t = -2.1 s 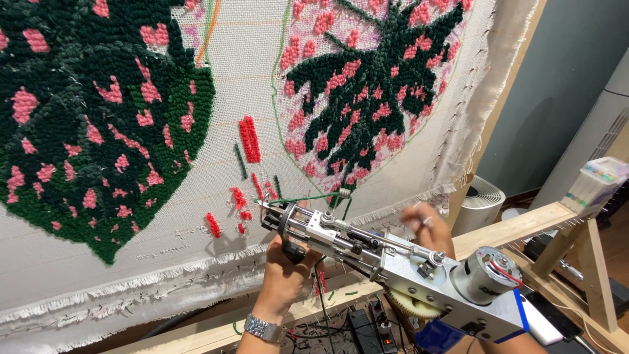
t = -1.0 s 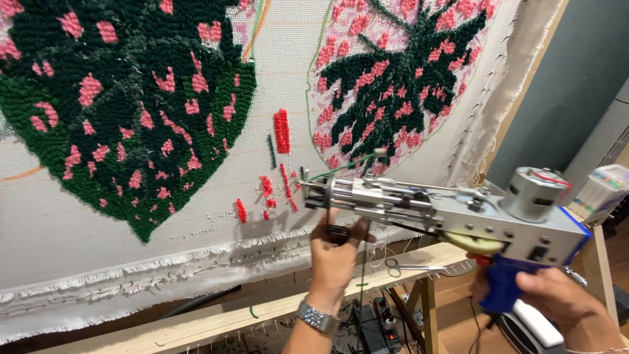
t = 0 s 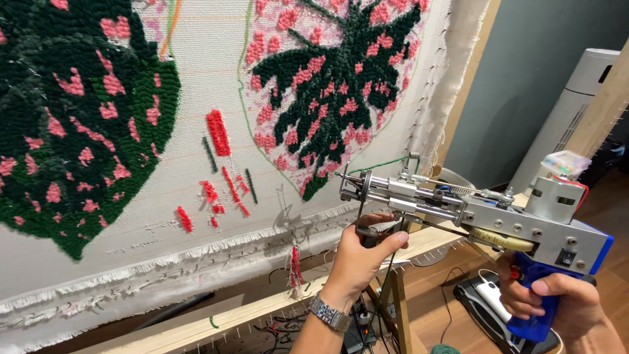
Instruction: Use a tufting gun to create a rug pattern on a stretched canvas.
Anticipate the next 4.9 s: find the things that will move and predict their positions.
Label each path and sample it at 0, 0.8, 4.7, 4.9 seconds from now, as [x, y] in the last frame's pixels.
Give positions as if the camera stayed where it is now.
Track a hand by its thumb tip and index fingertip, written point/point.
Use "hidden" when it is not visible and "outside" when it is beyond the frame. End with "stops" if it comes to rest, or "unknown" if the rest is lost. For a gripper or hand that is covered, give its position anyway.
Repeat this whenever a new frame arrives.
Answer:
silver tufting gun with blue handle: [482, 216] [495, 225] [498, 225] [484, 223]
left hand: [402, 236]/[395, 222] [373, 214]/[373, 201] [391, 277]/[394, 227] [404, 259]/[412, 245]
right hand: [541, 284]/[496, 267] [557, 289]/[511, 268] [628, 286]/[576, 271] [549, 285]/[501, 261]

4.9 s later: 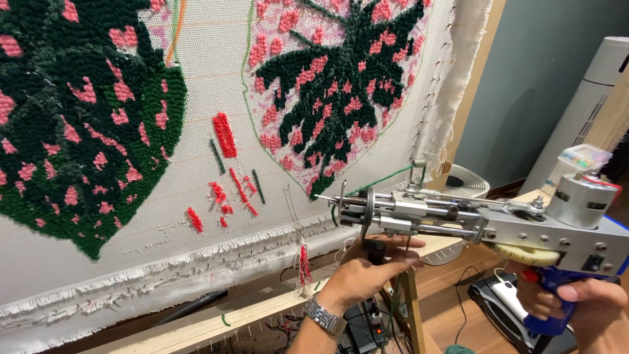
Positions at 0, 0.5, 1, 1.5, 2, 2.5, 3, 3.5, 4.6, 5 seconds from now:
silver tufting gun with blue handle: [499, 224] [494, 225] [491, 223] [496, 220] [497, 221] [495, 221] [497, 223] [511, 225] [514, 222] [497, 222]
left hand: [413, 262]/[422, 246] [408, 252]/[417, 248] [402, 252]/[410, 252] [410, 245]/[421, 245] [408, 246]/[420, 245] [409, 247]/[420, 245] [410, 249]/[419, 247] [375, 229]/[375, 199] [418, 264]/[410, 224] [409, 251]/[411, 239]
right hand: [570, 290]/[518, 264] [566, 292]/[518, 281] [563, 289]/[509, 266] [568, 288]/[516, 278] [569, 291]/[527, 283] [568, 291]/[516, 280] [567, 289]/[508, 267] [580, 295]/[524, 267] [580, 289]/[522, 264] [561, 290]/[516, 279]

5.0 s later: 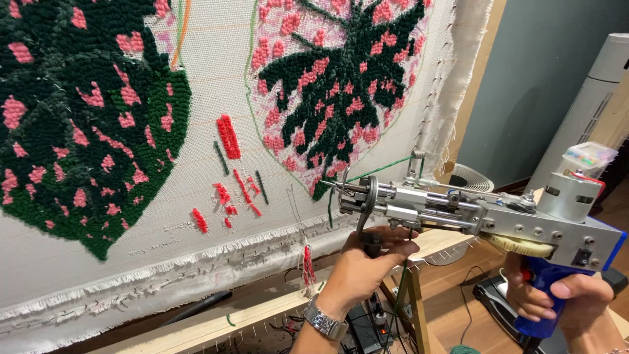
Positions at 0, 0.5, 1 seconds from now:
right hand: [562, 288]/[517, 278] [562, 290]/[515, 278] [563, 287]/[506, 266]

